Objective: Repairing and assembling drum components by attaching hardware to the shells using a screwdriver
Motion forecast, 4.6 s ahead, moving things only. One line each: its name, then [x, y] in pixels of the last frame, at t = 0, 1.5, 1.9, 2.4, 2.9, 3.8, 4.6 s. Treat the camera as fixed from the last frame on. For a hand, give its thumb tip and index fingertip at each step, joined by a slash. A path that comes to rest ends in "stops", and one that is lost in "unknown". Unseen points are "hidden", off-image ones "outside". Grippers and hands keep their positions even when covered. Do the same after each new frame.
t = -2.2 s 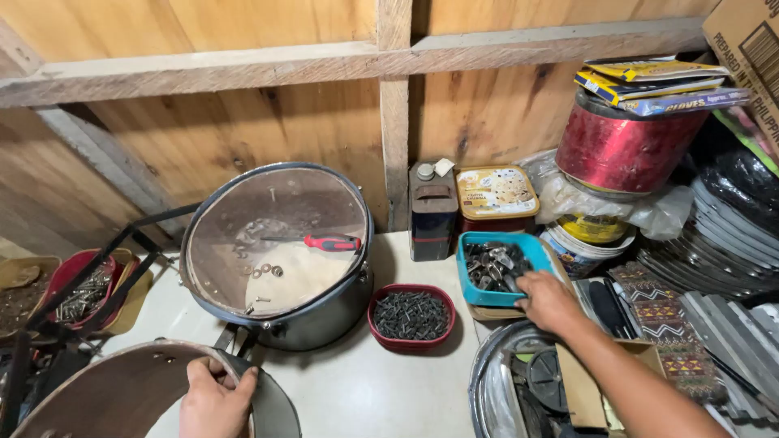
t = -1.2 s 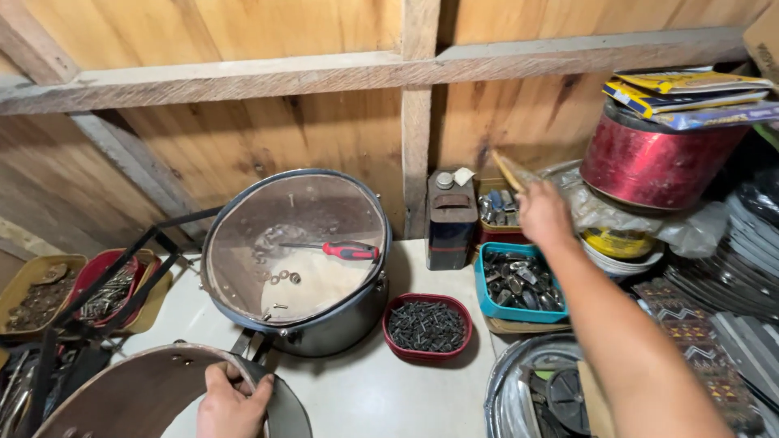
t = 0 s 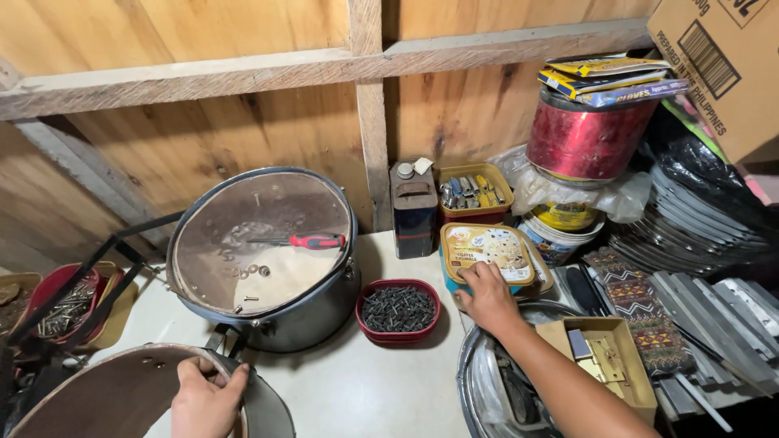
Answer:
printed ice cream tub lid with yellow rim: [488, 253] [496, 199] [481, 177] [475, 174] [476, 185] stops
teal plastic tub: [463, 283] [465, 224] [492, 206] [486, 201] [475, 204] stops
red stacked tubs of black screws: [398, 310] [398, 310] [398, 310] [398, 310] [396, 309] [398, 314] [463, 198]
open drum shell: [146, 408] [146, 407] [145, 402] [147, 403] [138, 415] [132, 431] [134, 420]
right hand: [457, 294]/[459, 272] [457, 245]/[465, 202] [452, 220]/[444, 183] [447, 225]/[443, 181] [414, 301]/[434, 282] [431, 321]/[426, 320] [492, 220]/[491, 214]

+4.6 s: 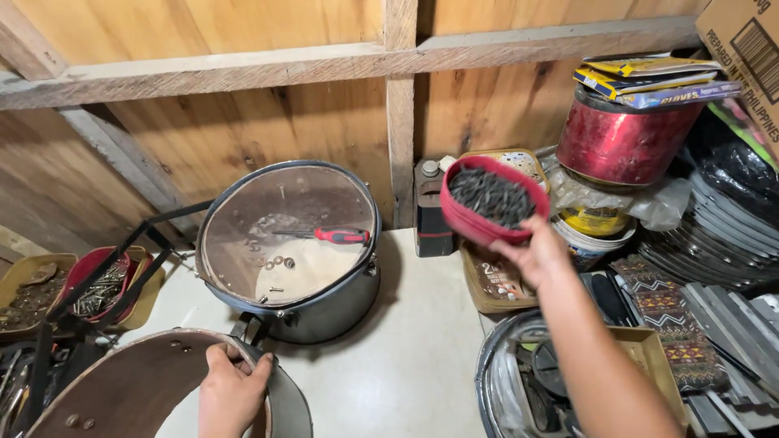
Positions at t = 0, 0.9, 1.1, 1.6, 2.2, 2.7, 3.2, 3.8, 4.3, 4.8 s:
red stacked tubs of black screws: [492, 200] [513, 149] stops
open drum shell: [164, 402] [174, 380] [174, 377] [174, 391] [147, 437] outside outside outside outside outside
left hand: [268, 358]/[237, 360] [267, 363]/[235, 361] [266, 362]/[235, 360] [267, 364]/[236, 363] [274, 356]/[240, 357] [279, 349]/[245, 353] [129, 402]/[77, 390] outside/[40, 417] outside/[48, 413] [67, 434]/[43, 423]
right hand: [522, 223]/[520, 217] [539, 158]/[535, 158] [547, 146]/[540, 159] [474, 256]/[481, 266] [455, 309]/[468, 274] [441, 399]/[442, 372] [354, 403]/[364, 375] [263, 405]/[280, 387] [267, 436]/[287, 429] outside

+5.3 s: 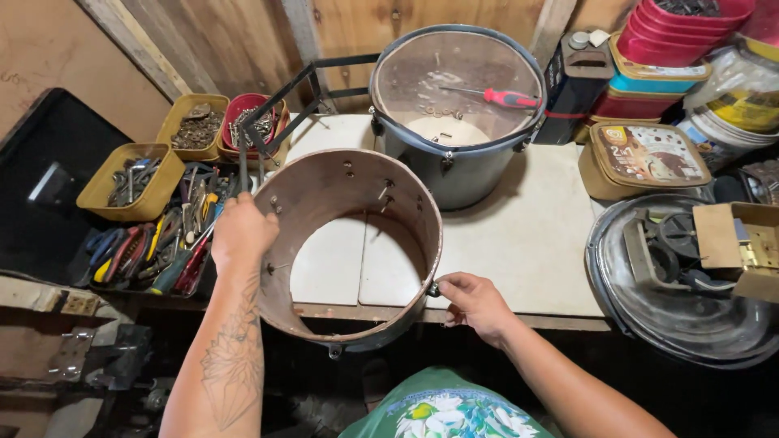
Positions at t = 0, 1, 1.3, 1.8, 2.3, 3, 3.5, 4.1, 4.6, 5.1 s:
open drum shell: [343, 247] [341, 257] [344, 246] [340, 251] [348, 254] [367, 250] [429, 271] [464, 280] [456, 277] [448, 273]
black metal carrier frame: [256, 136] [256, 136] [256, 136] [256, 136] [256, 136] [256, 136] [256, 136] [256, 136] [299, 180] [293, 179]
left hand: [272, 219]/[248, 206] [261, 225]/[238, 214] [265, 217]/[245, 215] [261, 213]/[245, 212] [267, 210]/[247, 205] [288, 228]/[257, 212] [369, 269]/[322, 237] [310, 245]/[316, 226] [315, 250]/[335, 245] [311, 264]/[318, 252]
right hand: [440, 285]/[437, 283] [433, 205]/[428, 185] [437, 202]/[427, 191] [436, 229]/[427, 229] [444, 262]/[435, 306] [383, 380]/[387, 364] [469, 392]/[475, 383] [538, 394]/[562, 373] [332, 309]/[368, 281] [334, 289]/[355, 259]

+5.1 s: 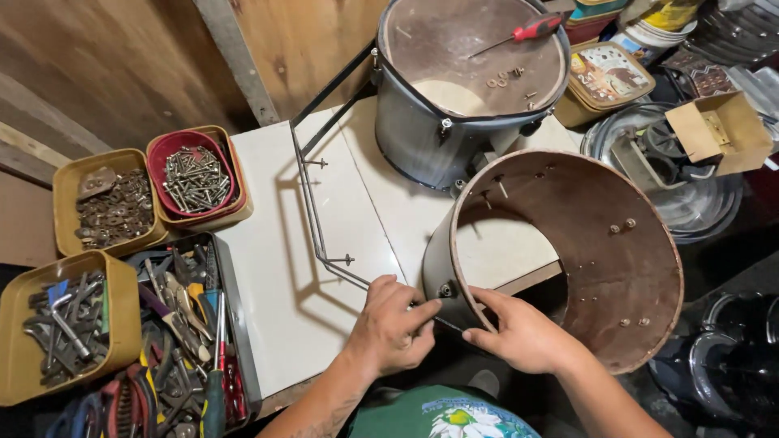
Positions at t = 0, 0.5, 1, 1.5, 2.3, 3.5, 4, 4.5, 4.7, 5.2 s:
open drum shell: [557, 262] [557, 265] [564, 261] [566, 263] [556, 248] [569, 261] [569, 261] [570, 262] [569, 262] [581, 266]
black metal carrier frame: [313, 225] [311, 214] [299, 245] [301, 239] stops
L-shaped metal socket wrench: [67, 326] [67, 326] [67, 326] [67, 326] hidden hidden hidden hidden [363, 209] [516, 290]
left hand: [431, 321]/[437, 305] [414, 295]/[400, 274] [419, 345]/[385, 345] [424, 232]/[451, 219] [409, 199]/[406, 198] [87, 260]/[91, 266] [163, 186]/[166, 184] unknown
right hand: [468, 335]/[458, 290] [474, 336]/[480, 302] [529, 336]/[539, 318] [531, 334]/[535, 316] [426, 223]/[425, 208] [584, 267]/[584, 242] [687, 286]/[687, 274] [659, 287]/[674, 274] [620, 284]/[628, 272] [678, 304]/[670, 289]

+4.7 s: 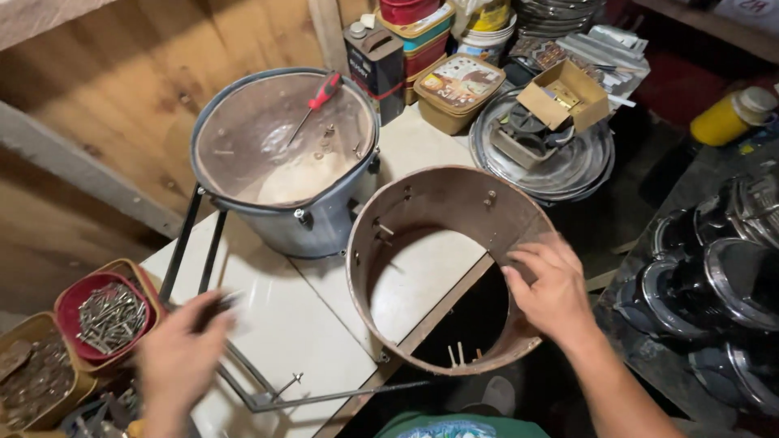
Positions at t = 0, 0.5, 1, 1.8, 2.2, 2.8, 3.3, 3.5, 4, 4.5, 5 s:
L-shaped metal socket wrench: [219, 307] [370, 328] [544, 255] [518, 290] [524, 283] [528, 277] [540, 274] [540, 274] [519, 290] [526, 272] [509, 287]
left hand: [229, 315]/[221, 294] [364, 302]/[363, 293] [518, 261]/[517, 249] [532, 271]/[521, 275] [521, 270]/[518, 274] [526, 265]/[530, 272] [534, 266]/[534, 279] [528, 269]/[530, 284] [520, 296]/[515, 289] [518, 279]/[511, 279] [520, 269]/[517, 274]
right hand: [507, 270]/[512, 256] [558, 270]/[549, 258] [562, 266]/[550, 260] [553, 276]/[548, 261] [551, 318]/[554, 260] [540, 315]/[551, 268] [548, 305]/[560, 261] [546, 305]/[556, 260] [541, 309]/[549, 264] stops

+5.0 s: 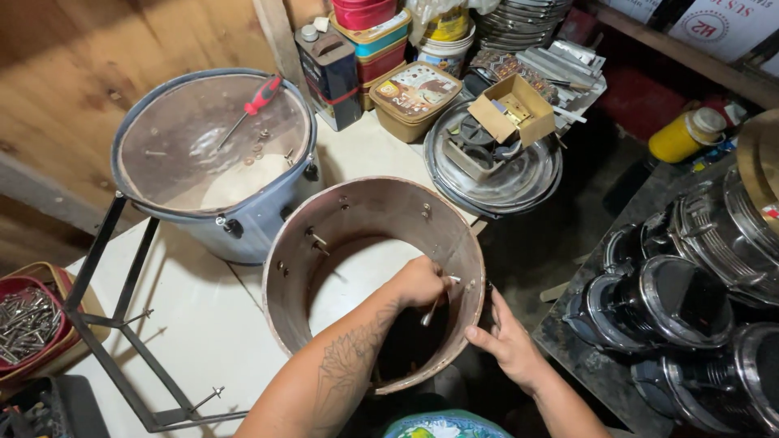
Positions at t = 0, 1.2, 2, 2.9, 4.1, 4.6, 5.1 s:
L-shaped metal socket wrench: [435, 304] [452, 288] [456, 278] [449, 310] [445, 288] [449, 292] [457, 299]
left hand: [453, 284]/[452, 289] [458, 283]/[459, 291] [466, 282]/[461, 290] [464, 304]/[455, 310] [454, 295]/[450, 289] [461, 280]/[450, 297] [463, 284]/[465, 296]

